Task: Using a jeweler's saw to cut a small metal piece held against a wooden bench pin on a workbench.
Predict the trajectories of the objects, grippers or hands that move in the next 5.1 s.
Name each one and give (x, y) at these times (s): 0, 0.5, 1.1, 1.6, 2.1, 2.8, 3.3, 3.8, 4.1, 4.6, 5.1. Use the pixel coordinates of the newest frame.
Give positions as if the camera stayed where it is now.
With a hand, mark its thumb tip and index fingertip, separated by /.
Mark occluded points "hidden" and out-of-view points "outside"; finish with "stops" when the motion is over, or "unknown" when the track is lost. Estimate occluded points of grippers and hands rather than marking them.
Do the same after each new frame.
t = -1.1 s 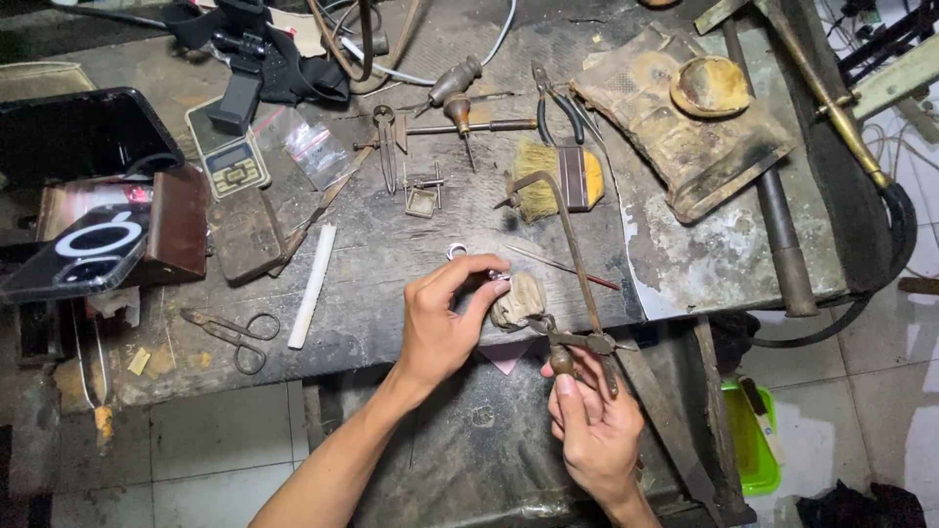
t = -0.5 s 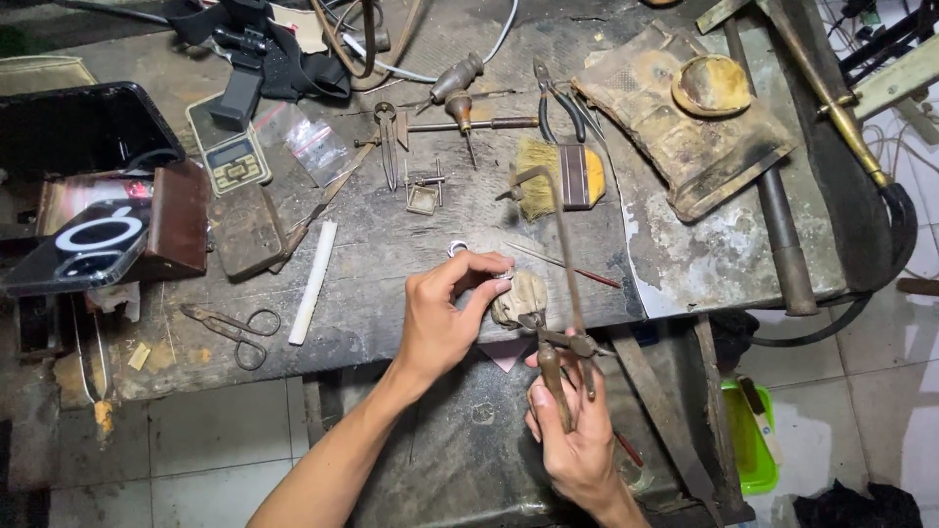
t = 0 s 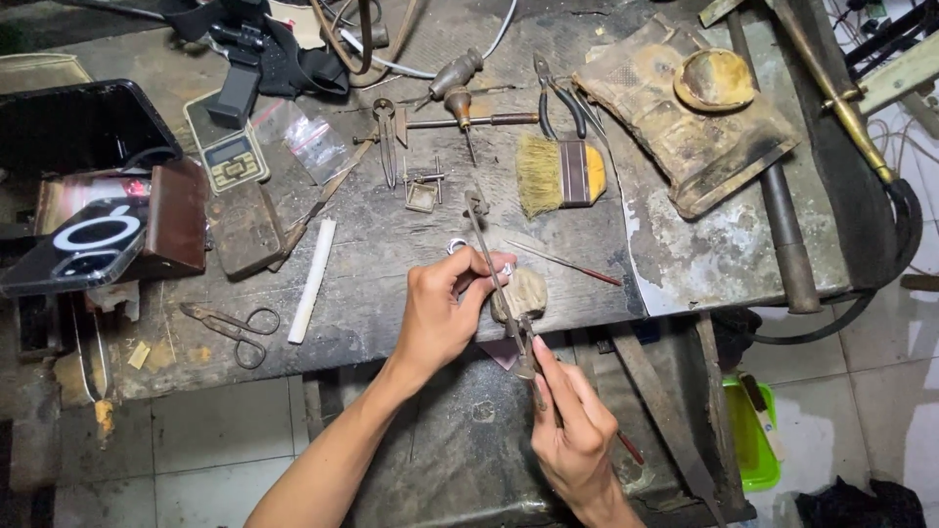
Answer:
jeweler's saw with wooden handle: (506, 308) (506, 309) (504, 311) (525, 328) (508, 311) (520, 329) (525, 327) (529, 305) (531, 322) (527, 309) (530, 328)
right hand: (540, 381)/(538, 345) (537, 385)/(537, 347) (534, 388)/(532, 351) (548, 407)/(551, 373) (538, 386)/(533, 350) (540, 409)/(546, 374) (539, 403)/(543, 375) (538, 384)/(528, 370) (539, 402)/(543, 367) (538, 388)/(529, 371) (543, 414)/(535, 408)

